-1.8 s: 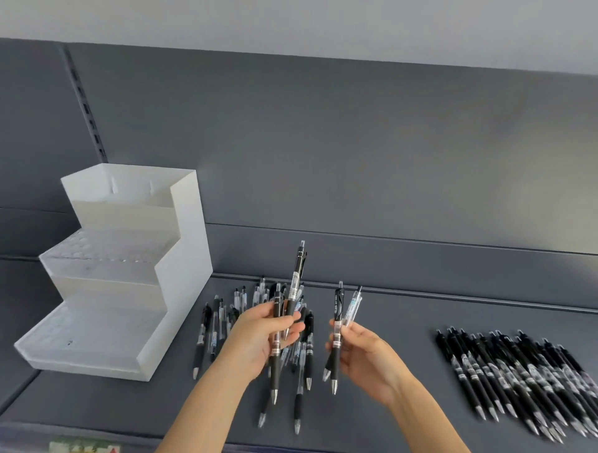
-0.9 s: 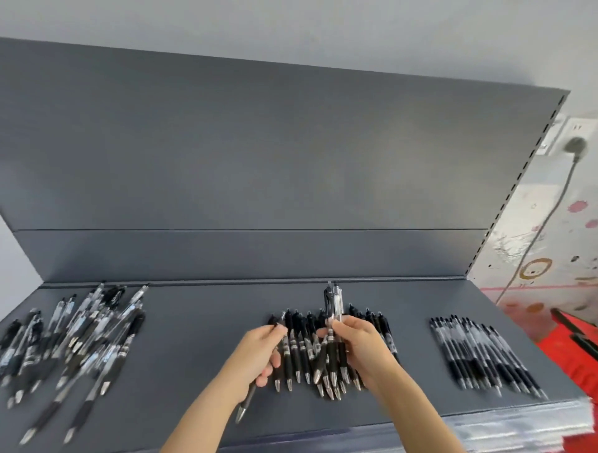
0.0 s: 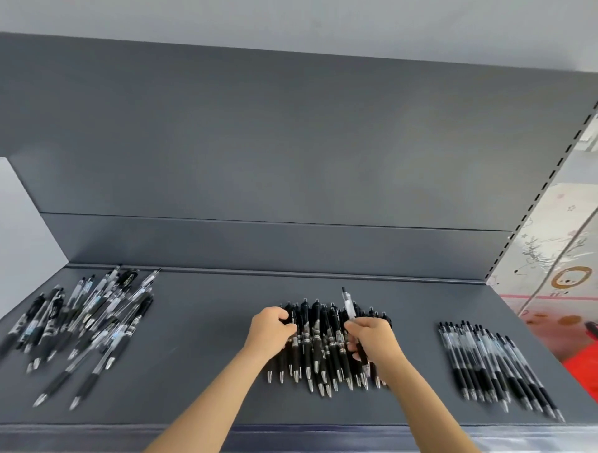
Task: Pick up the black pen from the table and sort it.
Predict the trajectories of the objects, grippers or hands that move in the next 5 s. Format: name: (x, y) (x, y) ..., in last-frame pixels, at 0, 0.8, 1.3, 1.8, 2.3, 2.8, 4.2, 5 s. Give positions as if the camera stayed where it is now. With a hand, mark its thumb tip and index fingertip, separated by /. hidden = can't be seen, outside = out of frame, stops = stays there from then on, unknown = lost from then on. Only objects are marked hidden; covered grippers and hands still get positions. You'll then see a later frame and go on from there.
clear pen with black grip: (355, 332) (441, 356) (529, 372) (545, 378) hidden hidden hidden hidden
black gel pen: (21, 325) (21, 325) (21, 325) (21, 325) (21, 325) (21, 325) (23, 302) (56, 319)
black gel pen: hidden hidden hidden hidden hidden hidden (88, 307) (109, 278)
left hand: (290, 322)/(285, 309) (374, 322)/(385, 315) (433, 340)/(441, 332) (419, 331)/(425, 320) (284, 324)/(290, 309) (52, 331)/(66, 316) (21, 314)/(1, 312) (65, 309)/(77, 300)
right hand: (349, 327)/(347, 335) (436, 349)/(427, 347) (516, 375)/(538, 377) (484, 346)/(476, 352) (350, 327)/(348, 305) (156, 332)/(171, 312) (98, 308)/(90, 299) (108, 288)/(83, 293)

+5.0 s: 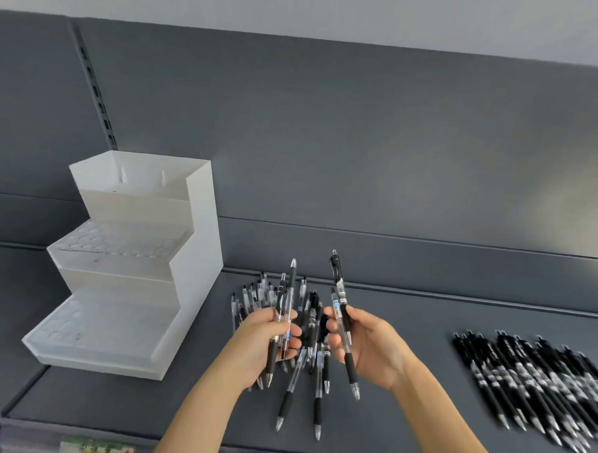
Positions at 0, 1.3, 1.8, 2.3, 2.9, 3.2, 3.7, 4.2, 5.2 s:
black gel pen: (275, 336) outside outside outside outside outside (576, 391) (506, 384) hidden
clear pen with black grip: (289, 310) outside outside outside outside outside hidden hidden hidden
black gel pen: (342, 299) outside outside outside outside outside outside outside hidden
clear pen with black grip: (345, 344) outside outside hidden hidden hidden hidden hidden hidden
left hand: (288, 327)/(299, 319) outside outside outside outside outside (595, 387)/(586, 371) (509, 378)/(526, 384) (394, 371)/(383, 352)
right hand: (337, 310)/(320, 314) outside outside outside outside outside outside outside (474, 377)/(459, 359)

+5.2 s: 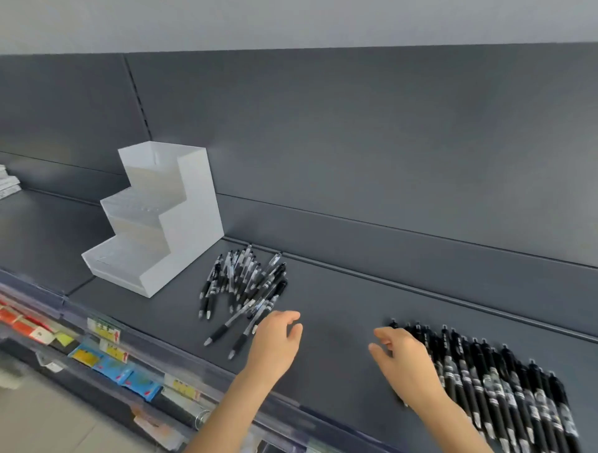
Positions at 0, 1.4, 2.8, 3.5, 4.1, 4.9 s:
black gel pen: (209, 278) (177, 261) (475, 328) (539, 378) (542, 382) outside
clear pens with black grips: hidden (189, 260) (499, 339) (561, 368) (566, 375) outside
black gel pen: hidden (280, 298) (541, 414) outside (584, 430) hidden
left hand: (297, 321)/(299, 308) (195, 272)/(193, 277) (473, 349)/(493, 340) (519, 369)/(527, 364) (531, 380)/(540, 378) outside
right hand: (370, 344)/(370, 331) (272, 279)/(286, 282) (494, 359)/(488, 370) outside (561, 376)/(543, 386) outside

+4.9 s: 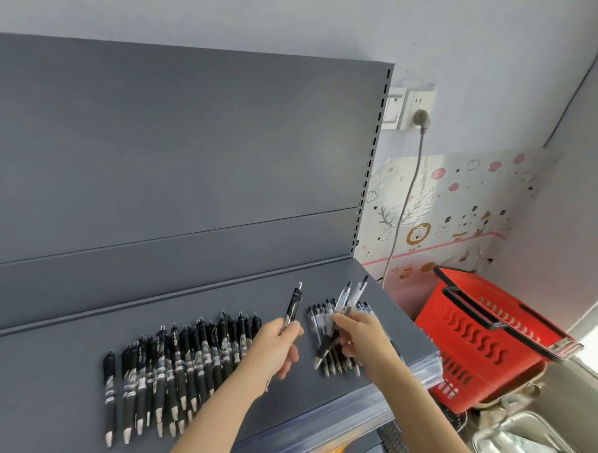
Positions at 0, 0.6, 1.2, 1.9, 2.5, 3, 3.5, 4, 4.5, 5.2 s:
black gel pen: (285, 327) (304, 334) (312, 333) (227, 351) hidden hidden hidden hidden hidden hidden
clear pens with black grips: (340, 322) (394, 329) (395, 329) (397, 328) (397, 328) hidden hidden hidden hidden hidden
left hand: (297, 322)/(304, 335) (308, 335)/(313, 328) (315, 335)/(314, 328) (230, 352)/(225, 353) (124, 384)/(123, 369) outside outside outside outside outside
right hand: (332, 319)/(332, 325) (392, 333)/(393, 326) (389, 333)/(394, 324) (316, 335)/(314, 317) (230, 356)/(224, 337) (6, 423)/(23, 389) outside outside outside outside

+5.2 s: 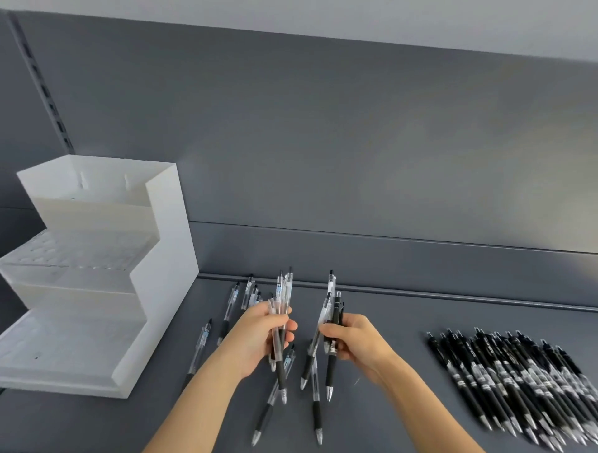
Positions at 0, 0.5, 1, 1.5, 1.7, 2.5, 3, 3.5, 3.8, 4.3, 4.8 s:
clear pens with black grips: (280, 332) (384, 344) (559, 386) outside outside outside outside outside outside outside outside
clear pens with black grips: (320, 332) (430, 322) outside outside outside outside hidden hidden hidden hidden hidden
black gel pen: (334, 346) (437, 361) outside outside outside outside outside outside outside outside outside
left hand: (285, 318)/(293, 311) (401, 348)/(402, 338) (585, 387)/(580, 370) outside outside outside outside outside outside outside outside
right hand: (318, 329)/(329, 332) (416, 339)/(414, 339) outside outside outside outside outside outside outside outside outside

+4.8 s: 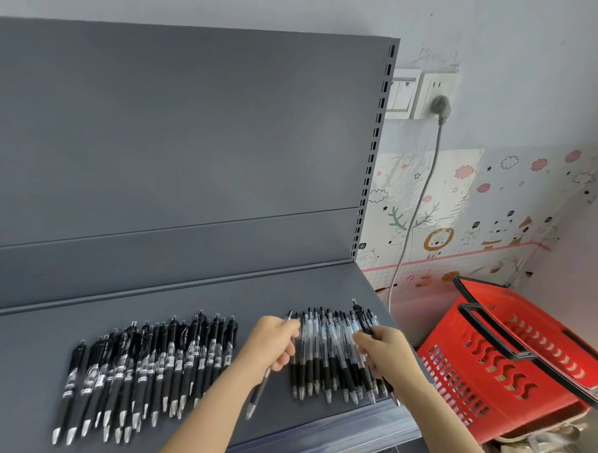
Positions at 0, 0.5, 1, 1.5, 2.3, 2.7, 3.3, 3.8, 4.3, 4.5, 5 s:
clear pens with black grips: (271, 364) (274, 360) (295, 354) (299, 352) (299, 352) hidden hidden hidden hidden hidden hidden
black gel pen: (376, 350) (336, 339) (365, 359) (317, 346) (155, 371) hidden hidden hidden hidden hidden hidden
left hand: (293, 324)/(296, 338) (279, 337)/(288, 325) (294, 330)/(285, 317) (229, 348)/(241, 339) outside/(2, 403) outside outside outside outside outside outside
right hand: (358, 339)/(365, 345) (326, 332)/(328, 330) (357, 353)/(355, 353) (314, 339)/(304, 340) (160, 370)/(144, 384) (18, 409)/(39, 395) outside outside outside outside outside

